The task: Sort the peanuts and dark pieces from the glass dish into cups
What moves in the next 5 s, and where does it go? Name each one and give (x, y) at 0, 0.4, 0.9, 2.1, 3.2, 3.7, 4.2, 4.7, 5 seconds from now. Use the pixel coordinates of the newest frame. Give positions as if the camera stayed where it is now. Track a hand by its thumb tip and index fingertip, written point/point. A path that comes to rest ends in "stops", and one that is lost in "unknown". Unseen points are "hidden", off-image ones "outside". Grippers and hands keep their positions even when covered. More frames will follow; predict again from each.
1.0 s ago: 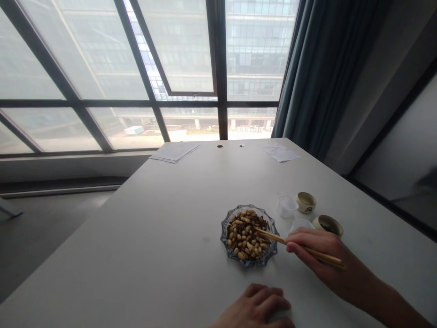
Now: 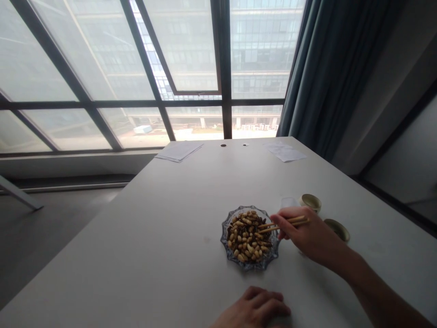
pair of wooden chopsticks: (283, 225) (285, 217) (281, 216) (288, 214) outside (419, 293) (288, 239) (283, 238) (295, 239)
small dark piece: hidden hidden hidden (253, 220) (342, 223) hidden hidden hidden hidden
left hand: outside/(288, 321) outside outside outside (264, 326)/(285, 327) outside outside outside outside
right hand: (267, 214)/(281, 236) (269, 203)/(277, 221) (270, 201)/(276, 221) (283, 198)/(281, 215) outside/(431, 298) (431, 281)/(392, 273) (277, 231)/(276, 243) (276, 230)/(272, 240) (289, 231)/(282, 239)

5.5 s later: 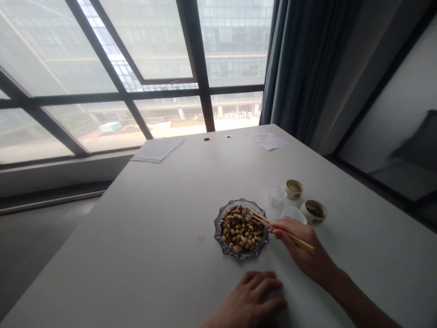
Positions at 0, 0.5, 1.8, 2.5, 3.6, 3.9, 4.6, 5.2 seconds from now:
pair of wooden chopsticks: (283, 231) (280, 225) (275, 223) (271, 225) (285, 224) (284, 222) (271, 224) (268, 226)
right hand: (276, 229)/(269, 232) (273, 220)/(267, 228) (267, 214)/(267, 232) (260, 217)/(264, 235) (272, 209)/(275, 229) (274, 207)/(274, 227) (262, 214)/(264, 234) (259, 218)/(262, 237)

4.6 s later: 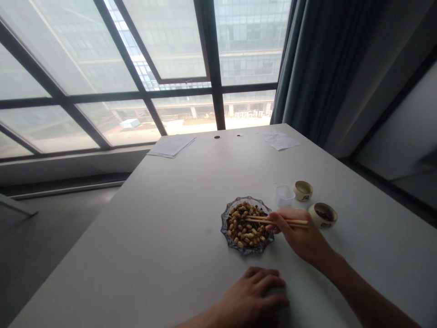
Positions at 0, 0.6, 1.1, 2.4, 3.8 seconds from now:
pair of wooden chopsticks: (277, 221) (274, 223) (276, 221) (314, 250) (284, 236)
right hand: (269, 212)/(270, 231) (265, 215)/(267, 234) (269, 210)/(266, 223) (308, 248)/(300, 259) (277, 233)/(275, 247)

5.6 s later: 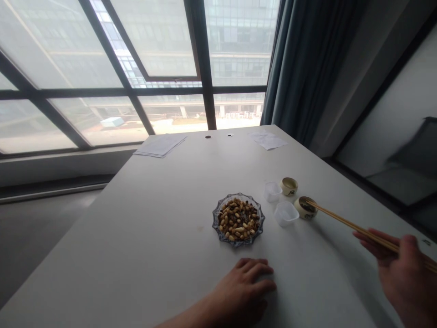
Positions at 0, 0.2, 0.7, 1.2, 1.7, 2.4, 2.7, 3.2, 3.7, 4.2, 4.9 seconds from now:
pair of wooden chopsticks: (371, 236) (384, 245) (361, 236) (268, 224) (264, 222) (257, 230) (266, 224) (260, 230) (264, 227) (261, 232) (263, 239)
right hand: (396, 227)/(380, 239) (391, 227)/(370, 235) (370, 226)/(349, 229) (260, 214)/(256, 228) (259, 218)/(253, 223) (255, 230)/(248, 232) (261, 223)/(255, 225) (257, 230)/(250, 231) (260, 225)/(252, 227) (257, 233)/(248, 235) (260, 235)/(253, 246)

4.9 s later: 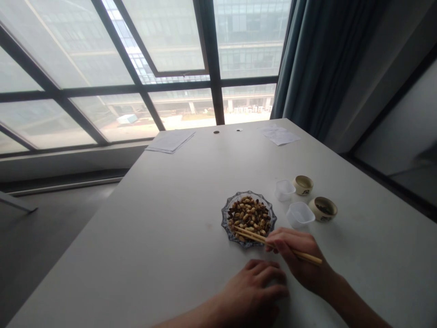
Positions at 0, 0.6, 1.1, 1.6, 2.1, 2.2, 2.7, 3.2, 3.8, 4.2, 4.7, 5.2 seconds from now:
pair of wooden chopsticks: (277, 244) (289, 237) (291, 235) (292, 234) (303, 233) (295, 236) (286, 239) (295, 233) (294, 230) (281, 238) (286, 227) (298, 232)
right hand: (274, 240)/(265, 251) (287, 230)/(276, 238) (289, 225)/(278, 236) (289, 225)/(279, 235) (299, 219)/(288, 234) (291, 224)/(284, 242) (283, 236)/(276, 246) (289, 229)/(282, 235) (287, 228)/(279, 227) (275, 241)/(266, 239) (281, 226)/(273, 226) (293, 223)/(286, 235)

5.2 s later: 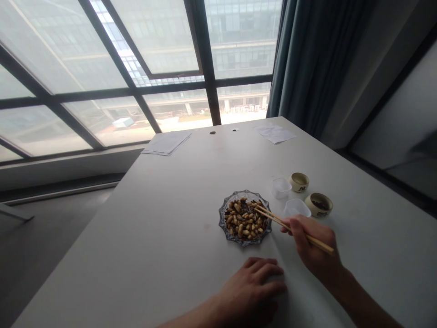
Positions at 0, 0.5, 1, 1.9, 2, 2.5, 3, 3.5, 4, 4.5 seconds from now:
pair of wooden chopsticks: (293, 229) (295, 229) (285, 223) (277, 196) (273, 201) (273, 203) (277, 201) (283, 196) (277, 196) (278, 196)
left hand: (278, 308)/(287, 292) (279, 307)/(286, 292) (278, 307)/(285, 293) (283, 306)/(282, 291) (282, 300)/(281, 290) (286, 293)/(288, 284) (298, 291)/(296, 278) (296, 289)/(294, 281) stops
right hand: (288, 220)/(281, 232) (287, 219)/(282, 232) (274, 214)/(279, 232) (261, 187)/(268, 205) (255, 197)/(267, 214) (257, 197)/(273, 213) (261, 190)/(275, 209) (267, 188)/(277, 206) (263, 189)/(275, 207) (263, 190)/(277, 207)

